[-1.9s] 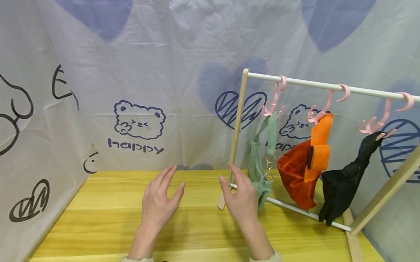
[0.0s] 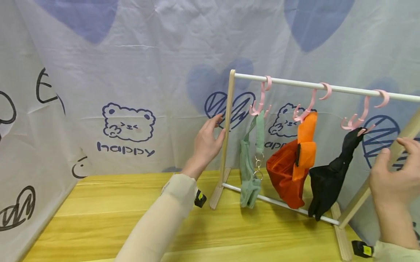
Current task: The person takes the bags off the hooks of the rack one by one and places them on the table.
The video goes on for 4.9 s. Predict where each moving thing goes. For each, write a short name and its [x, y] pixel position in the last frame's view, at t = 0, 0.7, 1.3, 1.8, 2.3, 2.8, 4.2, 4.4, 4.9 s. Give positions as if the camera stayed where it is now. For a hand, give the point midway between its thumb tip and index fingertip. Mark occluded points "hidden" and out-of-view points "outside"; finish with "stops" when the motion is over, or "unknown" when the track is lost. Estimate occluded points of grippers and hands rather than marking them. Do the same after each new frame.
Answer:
wooden hanging rack with white rails: [304, 148] [304, 149] [302, 149] [294, 147] [285, 145] [274, 143] [240, 138] [236, 137] [227, 135]
green shoulder bag: [249, 179] [249, 179] [246, 178] [237, 179] [231, 178] [226, 176] [200, 179] [197, 178] [188, 178]
left hand: [222, 122] [226, 119] [223, 120] [216, 120] [208, 121] [201, 121] [173, 123] [169, 123] [158, 123]
right hand: [383, 142] [383, 151] [381, 151] [370, 149] [360, 146] [346, 141] [310, 130] [304, 128] [292, 125]

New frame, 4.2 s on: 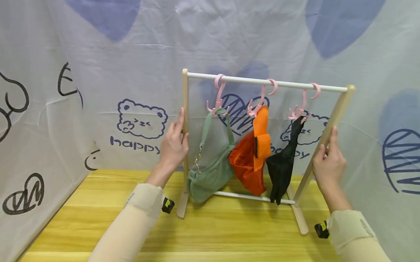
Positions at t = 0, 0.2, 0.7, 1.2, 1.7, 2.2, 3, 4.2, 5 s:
wooden hanging rack with white rails: [251, 140] [247, 138] [238, 136] [225, 134] stops
green shoulder bag: [210, 178] [206, 177] [198, 176] [187, 176] stops
left hand: [185, 122] [181, 121] [171, 121] [159, 120] [158, 121] [158, 120] [162, 117] [172, 91] [188, 81]
right hand: [321, 135] [316, 133] [304, 129] [290, 127] [290, 127] [289, 128] [287, 129] [257, 123] [218, 131]

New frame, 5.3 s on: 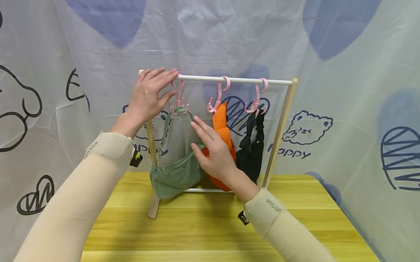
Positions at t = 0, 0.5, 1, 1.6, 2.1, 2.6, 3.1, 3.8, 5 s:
right hand: [192, 134] [187, 129] [187, 120] [189, 114] [189, 114] [189, 113] [190, 110] [189, 105] [189, 100]

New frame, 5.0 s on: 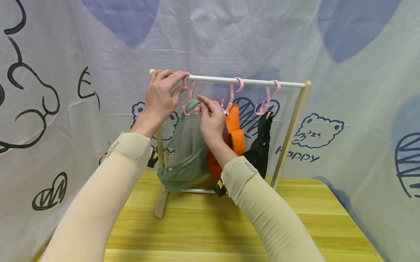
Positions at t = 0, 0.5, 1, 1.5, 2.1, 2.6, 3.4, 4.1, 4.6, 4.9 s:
green shoulder bag: [184, 170] [183, 170] [185, 171] [184, 174] [183, 174] [183, 174] [186, 176] [189, 180] stops
right hand: [199, 100] [201, 100] [201, 104] [197, 103] [194, 101] [191, 101] [194, 103] [200, 105] stops

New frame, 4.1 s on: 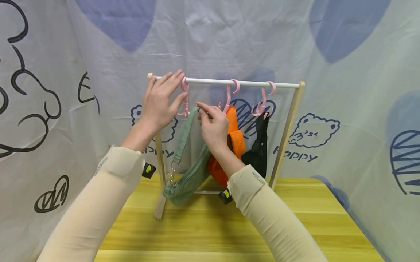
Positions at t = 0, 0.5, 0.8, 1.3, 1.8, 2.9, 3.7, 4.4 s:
green shoulder bag: [188, 180] [188, 181] [188, 181] [188, 180] [189, 181] [185, 181] [180, 181] [175, 186]
left hand: [185, 86] [179, 108] [178, 125] [176, 154] [181, 169] [180, 177] [166, 172] [161, 175]
right hand: [198, 107] [199, 108] [200, 108] [200, 108] [199, 109] [198, 110] [196, 116] [194, 120]

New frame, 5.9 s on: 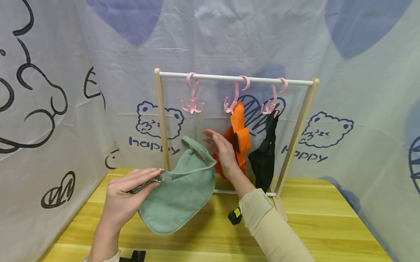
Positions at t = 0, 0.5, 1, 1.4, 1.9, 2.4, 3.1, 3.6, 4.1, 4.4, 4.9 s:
green shoulder bag: [177, 196] [178, 196] [173, 194] [166, 194] [153, 204] [140, 211] [128, 212] [122, 214] [120, 217] stops
left hand: [160, 178] [162, 179] [153, 171] [145, 169] [135, 175] [128, 178] [120, 178] [117, 179] [117, 184] [118, 187] [118, 187]
right hand: [207, 134] [195, 143] [202, 147] [204, 154] [194, 169] [183, 180] [171, 188] [164, 192] [159, 197] stops

